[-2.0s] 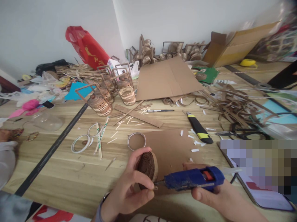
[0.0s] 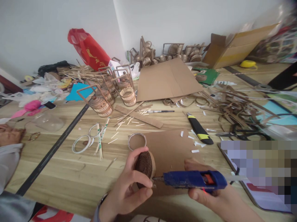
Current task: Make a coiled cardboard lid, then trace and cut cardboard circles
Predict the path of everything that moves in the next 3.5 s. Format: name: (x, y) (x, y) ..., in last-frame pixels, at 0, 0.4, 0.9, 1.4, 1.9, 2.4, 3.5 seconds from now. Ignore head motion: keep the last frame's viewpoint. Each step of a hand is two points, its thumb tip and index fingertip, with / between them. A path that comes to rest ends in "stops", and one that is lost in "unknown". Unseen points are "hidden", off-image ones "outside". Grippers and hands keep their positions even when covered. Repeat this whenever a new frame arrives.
blue hot glue gun: (194, 180) (196, 181) (197, 182) (200, 182) (190, 153) (185, 148) (177, 137)
round coiled cardboard lid: (145, 166) (146, 167) (145, 167) (145, 168) (147, 171) (138, 185) (164, 163)
left hand: (150, 191)/(151, 187) (150, 192)/(152, 190) (150, 191)/(151, 189) (150, 188)/(144, 174) (142, 174)/(142, 168) (136, 174)/(137, 174) (170, 174)/(169, 163)
right hand: (191, 189)/(194, 189) (191, 193)/(196, 193) (190, 196)/(194, 194) (186, 189)/(196, 187) (182, 152)/(177, 161) (177, 150)/(174, 155) (172, 144)/(175, 143)

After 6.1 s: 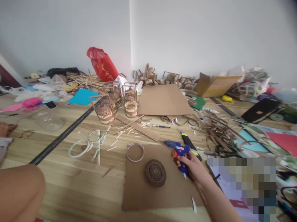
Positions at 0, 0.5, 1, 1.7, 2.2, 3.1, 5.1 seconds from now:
blue hot glue gun: (180, 150) (182, 153) (181, 154) (181, 155) (186, 164) (180, 168) hidden
right hand: (173, 154)/(176, 154) (176, 155)/(174, 159) (175, 156)/(174, 164) (175, 157)/(173, 163) (178, 168)/(176, 175) (168, 169)/(175, 176) unknown

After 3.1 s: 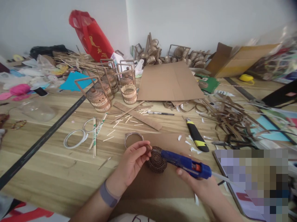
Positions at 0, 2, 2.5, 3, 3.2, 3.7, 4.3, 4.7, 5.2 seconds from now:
blue hot glue gun: (187, 164) hidden (183, 160) (194, 163) (195, 166) (191, 171) (188, 172) stops
left hand: (148, 147)/(147, 142) (215, 200)/(223, 205) (184, 191)/(177, 203) (154, 150)/(152, 145) (153, 149)/(152, 148) (152, 151)/(149, 147) (152, 152)/(151, 145) (152, 154)/(147, 147) (150, 151)/(145, 149)

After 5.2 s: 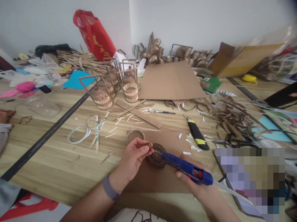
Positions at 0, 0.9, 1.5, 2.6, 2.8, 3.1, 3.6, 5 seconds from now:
blue hot glue gun: (187, 168) (186, 167) (186, 167) (186, 167) (187, 167) (186, 167) (181, 163) hidden
small brown wooden bead: (149, 147) (151, 148) (152, 148) (152, 149) (152, 149) (152, 149) (146, 143) (158, 155)
left hand: (152, 147)/(146, 145) (154, 149)/(146, 148) (154, 150)/(147, 148) (154, 149)/(148, 146) (154, 149)/(149, 146) (153, 148)/(147, 148) (148, 145)/(140, 140) (156, 157)/(161, 155)
right hand: (173, 168)/(182, 176) (172, 168)/(182, 176) (173, 167)/(183, 176) (172, 166)/(184, 176) (173, 167)/(183, 175) (173, 167)/(183, 175) (171, 163)/(177, 167) unknown

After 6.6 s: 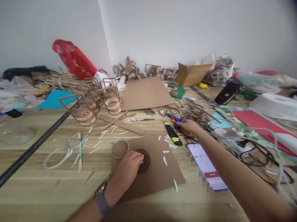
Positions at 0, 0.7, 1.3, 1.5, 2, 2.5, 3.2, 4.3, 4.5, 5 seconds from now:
round coiled cardboard lid: (141, 160) (141, 160) (140, 161) (140, 161) (140, 161) (140, 158) (143, 161) (143, 165) (142, 166) (141, 169)
small brown wooden bead: hidden (141, 157) (141, 159) (140, 160) (140, 159) (141, 159) (144, 162) (144, 166) (143, 167) (143, 170)
left hand: (140, 159)/(147, 160) (136, 157)/(141, 156) (136, 157)/(140, 160) (128, 158)/(132, 162) (130, 161)/(135, 168) (138, 155)/(136, 154) (141, 160)/(142, 156) (142, 163)/(142, 162) (142, 163)/(144, 168) (141, 166)/(145, 170)
right hand: (175, 119)/(175, 119) (148, 156)/(145, 156) (145, 160)/(140, 159) (151, 153)/(148, 149) (149, 155)/(145, 157) (149, 152)/(147, 154) (148, 156)/(146, 162) (147, 160)/(144, 166) (145, 163)/(143, 169) (145, 164)/(143, 171)

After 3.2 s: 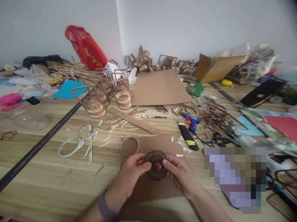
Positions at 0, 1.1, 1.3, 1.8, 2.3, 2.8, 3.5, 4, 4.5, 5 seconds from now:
round coiled cardboard lid: (156, 165) (155, 170) (155, 171) (154, 174) (155, 177) (155, 176) (155, 168) (155, 167) (153, 165) (154, 169)
small brown wooden bead: (157, 166) (157, 171) (156, 172) (156, 176) (157, 182) (156, 181) (157, 169) (156, 169) (155, 166) (157, 171)
left hand: (154, 164)/(153, 158) (155, 167)/(153, 165) (155, 168)/(156, 171) (155, 171)/(157, 174) (156, 175)/(156, 180) (154, 171)/(153, 174) (152, 169)/(151, 167) (151, 167)/(152, 167) (149, 165)/(151, 163) (150, 169)/(151, 167)
right hand: (162, 160)/(157, 165) (160, 165)/(156, 170) (158, 168)/(155, 173) (159, 170)/(155, 176) (159, 171)/(155, 180) (160, 163)/(157, 172) (162, 160)/(158, 168) (163, 160)/(157, 168) (162, 161)/(156, 166) (162, 161)/(158, 168)

